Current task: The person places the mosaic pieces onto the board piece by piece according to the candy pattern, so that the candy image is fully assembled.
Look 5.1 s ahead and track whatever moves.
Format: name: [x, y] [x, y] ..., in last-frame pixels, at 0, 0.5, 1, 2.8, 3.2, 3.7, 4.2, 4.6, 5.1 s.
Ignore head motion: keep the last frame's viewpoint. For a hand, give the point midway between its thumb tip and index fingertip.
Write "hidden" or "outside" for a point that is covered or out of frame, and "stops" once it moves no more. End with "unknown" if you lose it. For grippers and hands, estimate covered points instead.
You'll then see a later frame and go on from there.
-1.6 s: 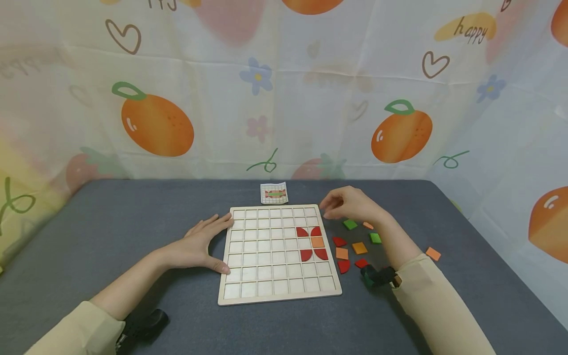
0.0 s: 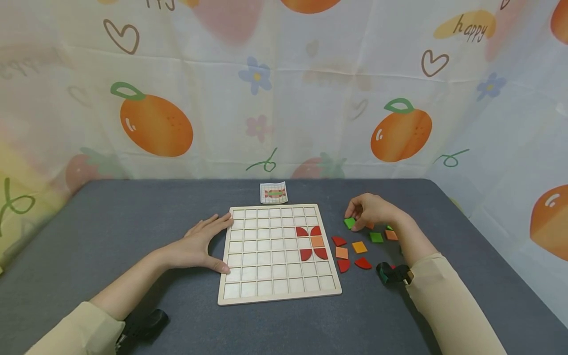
light green square tile: [350, 223] [348, 221] [342, 218] [304, 241] stops
right hand: [343, 225] [342, 221] [336, 217] [298, 237] [298, 238] [298, 233] [334, 214] [366, 210] [378, 219]

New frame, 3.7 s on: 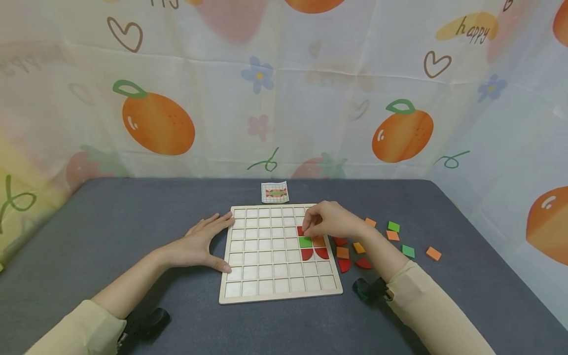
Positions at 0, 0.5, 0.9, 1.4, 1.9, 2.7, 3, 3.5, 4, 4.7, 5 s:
light green square tile: [394, 227] [394, 227] [394, 227] [394, 227] [391, 225] [391, 221] [381, 216] [358, 214] [329, 223] [299, 229] [292, 230]
right hand: [299, 233] [335, 214] [367, 211] [379, 220] [380, 224] [380, 218] [371, 212] [349, 210] [321, 218] [292, 224] [285, 227]

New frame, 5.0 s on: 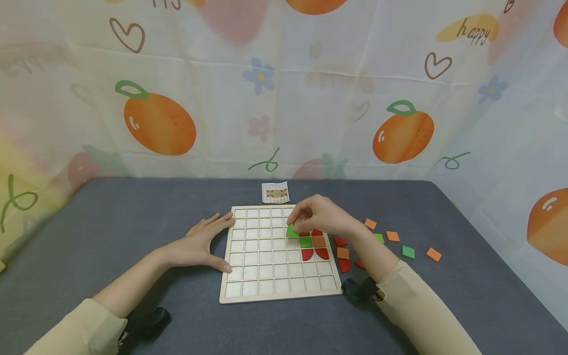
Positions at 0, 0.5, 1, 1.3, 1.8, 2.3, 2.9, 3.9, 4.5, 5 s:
light green square tile: [293, 231] [293, 240] stops
right hand: [286, 227] [286, 236] [286, 239] [285, 239] [295, 226] [326, 221] [358, 225] [368, 239] [371, 238] [362, 233]

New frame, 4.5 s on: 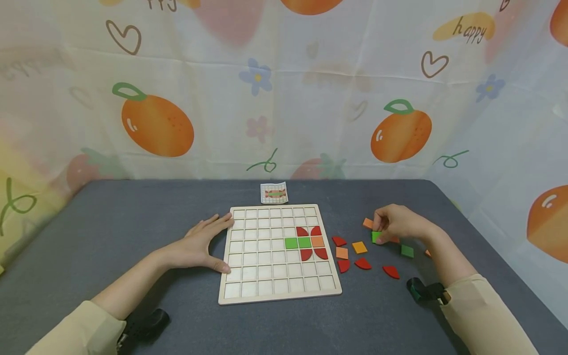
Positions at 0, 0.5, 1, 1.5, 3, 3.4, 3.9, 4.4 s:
light green square tile: [376, 237] [371, 233] [351, 229] [318, 226] [278, 244] stops
right hand: [370, 237] [360, 233] [341, 227] [310, 224] [270, 240] [270, 242] [277, 226] [298, 222]

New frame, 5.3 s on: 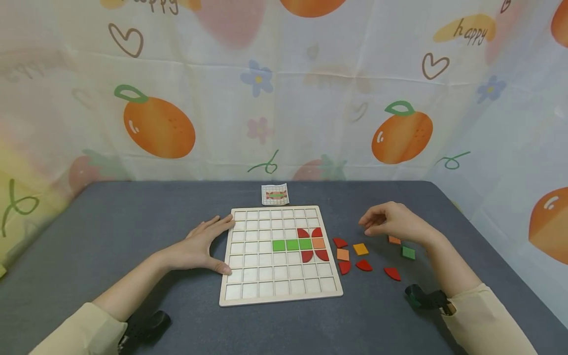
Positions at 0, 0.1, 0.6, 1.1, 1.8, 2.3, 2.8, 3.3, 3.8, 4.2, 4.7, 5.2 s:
darker green square tile: [408, 252] [408, 252] [408, 252] [408, 254] [407, 253] [393, 247] [369, 239] [335, 232] [300, 227] [273, 223] [265, 243] [265, 245]
right hand: [357, 229] [365, 233] [393, 245] [398, 253] [396, 249] [383, 242] [361, 237] [329, 229] [293, 224] [268, 220] [258, 238] [258, 243]

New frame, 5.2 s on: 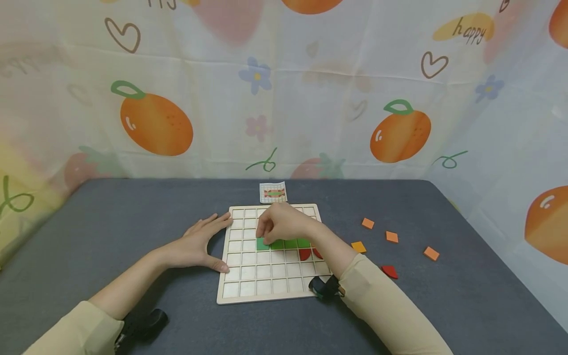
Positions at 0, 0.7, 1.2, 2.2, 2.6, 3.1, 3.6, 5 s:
orange square tile: [367, 224] [367, 224] [367, 224] [367, 224] [367, 224] [368, 223] [367, 222] [343, 217]
right hand: [256, 241] [255, 234] [277, 216] [338, 203] [355, 210] [357, 221] [359, 224] [335, 214]

